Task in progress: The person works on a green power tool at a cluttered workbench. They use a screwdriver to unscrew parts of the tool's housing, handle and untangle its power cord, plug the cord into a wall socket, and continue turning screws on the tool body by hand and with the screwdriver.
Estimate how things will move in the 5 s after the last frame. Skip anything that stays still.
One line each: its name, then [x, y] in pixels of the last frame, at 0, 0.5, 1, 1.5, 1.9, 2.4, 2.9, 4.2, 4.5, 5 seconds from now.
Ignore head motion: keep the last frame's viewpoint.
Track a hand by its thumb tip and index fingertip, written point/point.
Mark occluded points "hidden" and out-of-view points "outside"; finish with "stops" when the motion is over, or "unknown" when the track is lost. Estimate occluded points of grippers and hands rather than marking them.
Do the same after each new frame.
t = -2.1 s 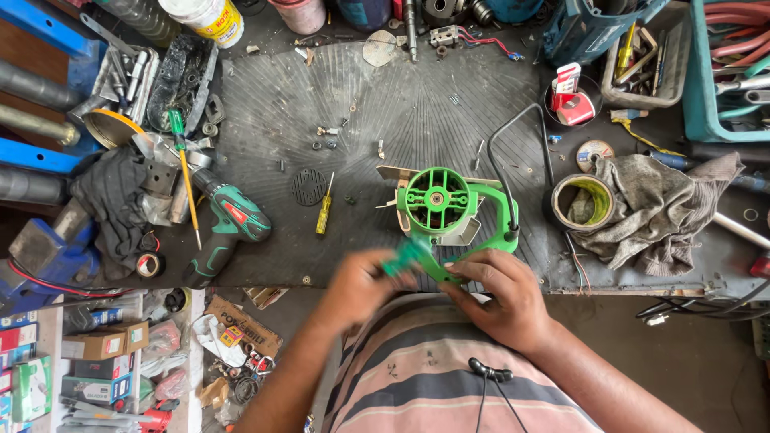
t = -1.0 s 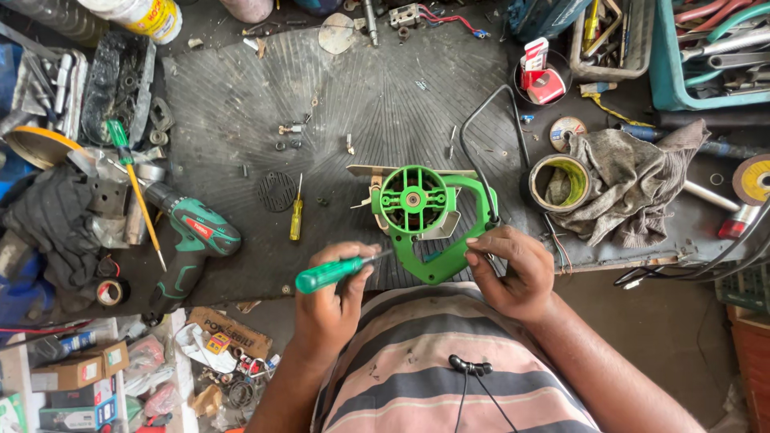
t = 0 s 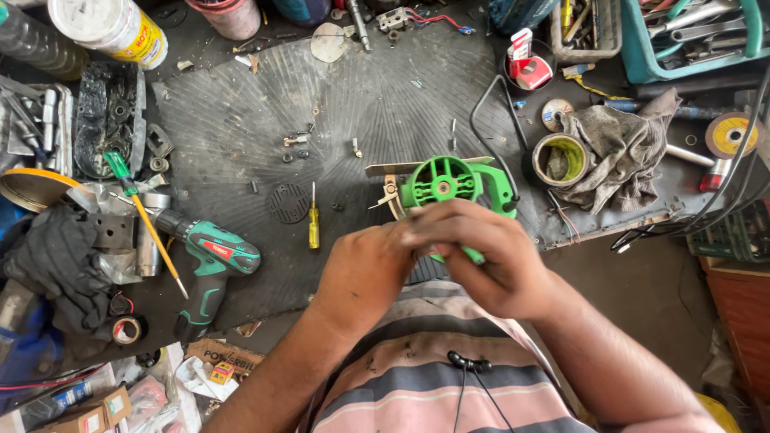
large green-handled screwdriver: hidden hidden hidden hidden [426, 249] [443, 247] [441, 249] [459, 227] [454, 228] [447, 250]
left hand: [415, 248]/[414, 233] [419, 228]/[427, 154] [415, 229]/[415, 157] [419, 257]/[466, 252] [451, 289]/[446, 236] [445, 290]/[459, 246] [465, 263]/[473, 212] [483, 243]/[477, 191] [492, 245]/[476, 194] [424, 243]/[416, 229]
right hand: [442, 243]/[411, 234] [455, 243]/[444, 251] [436, 250]/[440, 224] [440, 240]/[440, 228] [419, 250]/[442, 237] [433, 245]/[438, 228] [439, 252]/[434, 219] [443, 239]/[440, 212] [443, 242]/[439, 212] [461, 256]/[436, 233]

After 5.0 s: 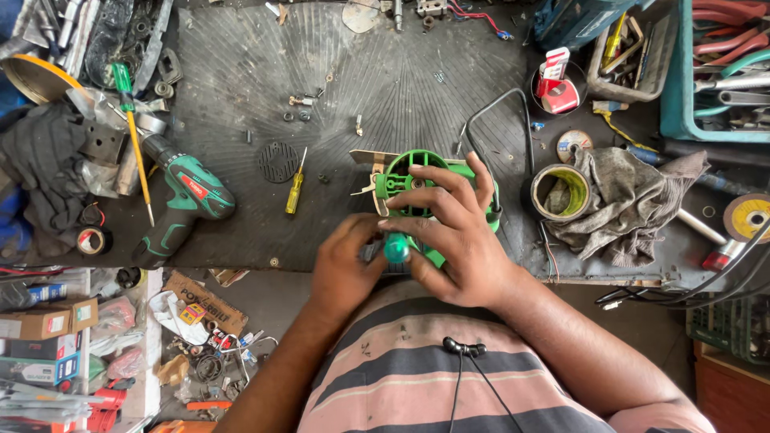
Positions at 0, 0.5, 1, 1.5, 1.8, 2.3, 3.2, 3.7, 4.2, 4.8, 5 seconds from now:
green power tool with black cord: [426, 192] [428, 198] [428, 198] [428, 198] [428, 198] [428, 198] [424, 196] [418, 199] [439, 209] [419, 187] [414, 184]
large green-handled screwdriver: [396, 249] [498, 206] [555, 209] [544, 190] [549, 202] [396, 280] [394, 247] [403, 249] [426, 239] hidden hidden
left hand: [385, 238]/[381, 222] [405, 231]/[392, 219] [400, 230]/[391, 221] [340, 178]/[335, 173] [295, 106]/[287, 103] [400, 283]/[404, 268] [411, 253]/[388, 239] [416, 250]/[404, 243] [429, 252]/[437, 219] [432, 233]/[421, 143] [427, 230]/[405, 136]
right hand: [410, 259]/[387, 227] [459, 224]/[469, 181] [537, 227]/[534, 194] [544, 208]/[553, 193] [563, 231]/[555, 200] [442, 305]/[440, 282] [419, 279]/[423, 246] [417, 278]/[425, 249] [465, 253]/[468, 233] [438, 233]/[442, 210] [432, 227]/[434, 213]

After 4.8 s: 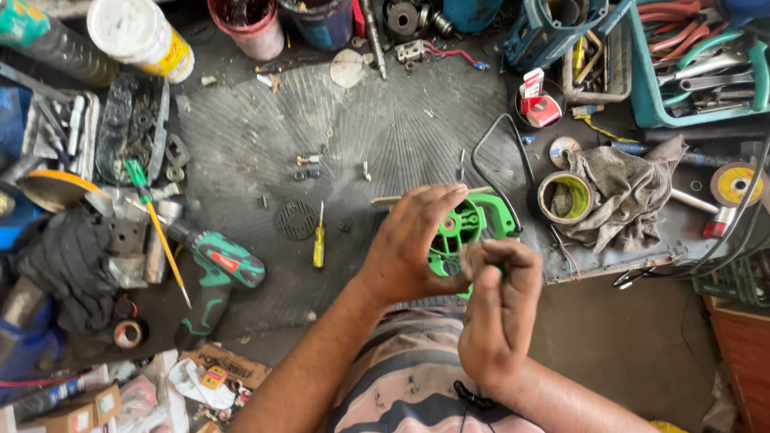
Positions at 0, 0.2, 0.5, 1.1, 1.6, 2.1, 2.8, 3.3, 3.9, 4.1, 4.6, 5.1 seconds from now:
green power tool with black cord: [463, 229] [459, 227] [455, 233] [444, 256] [436, 287] [457, 235] [456, 230] [457, 231] [466, 229] stops
left hand: [477, 263]/[460, 191] [471, 262]/[446, 189] [463, 267]/[448, 198] [458, 274]/[447, 205] [439, 290]/[469, 271] [468, 318]/[489, 293] [490, 301]/[497, 264] [497, 290]/[513, 249] [505, 297]/[513, 257] [505, 290]/[511, 249] [498, 294]/[519, 252] [499, 290]/[506, 247]
right hand: [491, 266]/[490, 245] [486, 263]/[482, 249] [468, 258]/[457, 259] [469, 273]/[465, 261] [475, 261]/[483, 241] [453, 279]/[467, 255] [460, 278]/[464, 256] [461, 271]/[456, 239] [462, 274]/[466, 242] [462, 278]/[465, 244] [456, 268]/[455, 237] [454, 271]/[461, 240]

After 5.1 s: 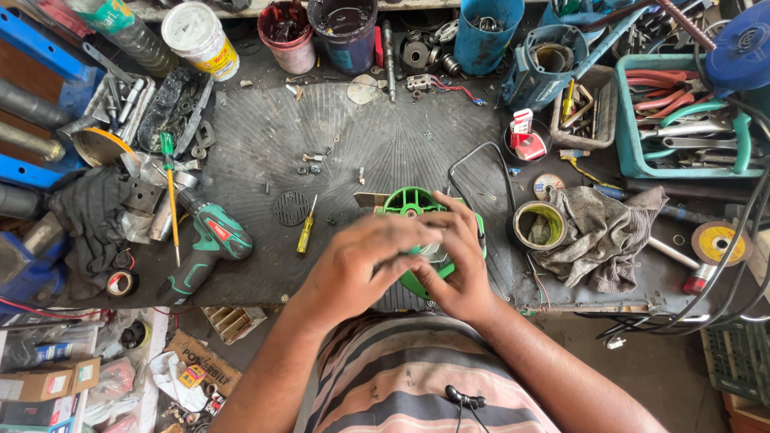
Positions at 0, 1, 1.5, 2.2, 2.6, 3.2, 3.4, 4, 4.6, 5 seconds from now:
green power tool with black cord: [419, 219] [416, 222] [422, 227] [424, 233] [424, 237] [410, 237] stops
large green-handled screwdriver: [422, 249] [416, 250] [407, 259] [331, 264] [332, 255] [370, 262] [382, 263] [388, 261] [395, 260] [398, 265]
left hand: [430, 267]/[438, 225] [420, 272]/[435, 225] [422, 275]/[446, 225] [347, 270]/[348, 250] [338, 274]/[344, 234] [385, 272]/[378, 246] [390, 275]/[388, 247] [390, 279]/[401, 252] [399, 279]/[407, 247] [396, 293]/[419, 263]
right hand: [408, 262]/[416, 231] [407, 263]/[421, 241] [418, 289]/[425, 266] [406, 261]/[412, 261] [409, 269]/[414, 265] [405, 279]/[409, 268] [404, 278]/[407, 268] [404, 279]/[408, 269] [404, 279]/[409, 270] [407, 284]/[415, 272]

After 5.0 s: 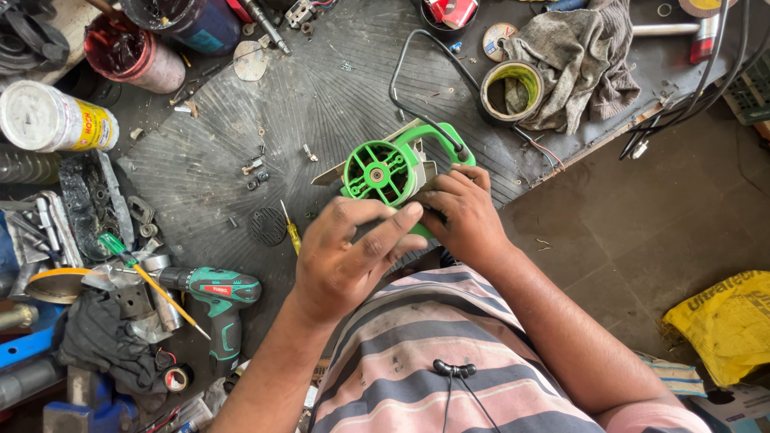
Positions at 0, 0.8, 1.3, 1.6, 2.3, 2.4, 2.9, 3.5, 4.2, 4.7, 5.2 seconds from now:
green power tool with black cord: [390, 176] [392, 170] [392, 175] [391, 176] [388, 179] [388, 179] [388, 178] [393, 169] [396, 170] [378, 173] [383, 192]
large green-handled screwdriver: [397, 219] [410, 228] [401, 224] [396, 222] [386, 218] [381, 216] [388, 212] [397, 207] [302, 273] [252, 221] [220, 188]
left hand: [414, 243]/[417, 203] [417, 241]/[428, 188] [415, 239]/[419, 193] [410, 241]/[426, 195] [390, 237]/[417, 193] [389, 232]/[422, 193] [410, 225]/[412, 187] [416, 214]/[390, 182] [321, 260]/[278, 246] [315, 219]/[307, 218] [230, 189]/[213, 159]
right hand: [420, 218]/[421, 203] [427, 218]/[426, 207] [422, 218]/[422, 204] [424, 220]/[423, 205] [422, 220]/[420, 206] [423, 220]/[424, 211] [418, 220]/[415, 206] [419, 210]/[416, 198] [405, 214]/[415, 203] [376, 249]/[361, 221] [386, 215]/[383, 139]

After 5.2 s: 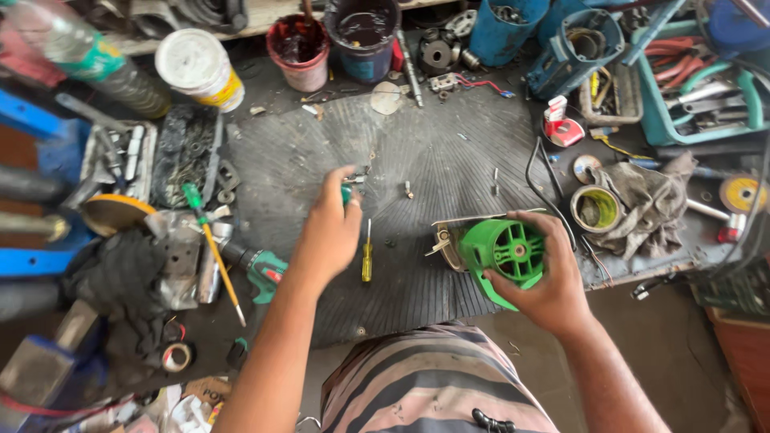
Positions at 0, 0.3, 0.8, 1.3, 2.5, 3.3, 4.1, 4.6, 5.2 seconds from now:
green power tool with black cord: [499, 253] [507, 265] [503, 259] [504, 261] [489, 246] [487, 234] [478, 243] [494, 263] [504, 261]
large green-handled screwdriver: [346, 194] [436, 238] [451, 221] hidden hidden hidden [499, 188] [513, 221] [493, 203]
left hand: [356, 198]/[351, 168] [452, 243]/[449, 212] [467, 231]/[472, 199] [490, 241]/[536, 214] [431, 228]/[442, 203] [383, 201]/[376, 176] [409, 223]/[401, 192] [495, 223]/[524, 195] [519, 215]/[521, 182]
right hand: [488, 272]/[523, 212] [494, 288]/[528, 234] [491, 281]/[522, 226] [486, 265]/[518, 208] [502, 182]/[497, 197] [500, 191]/[490, 186] [494, 180]/[506, 170] [499, 222]/[506, 199] [492, 221]/[492, 204]

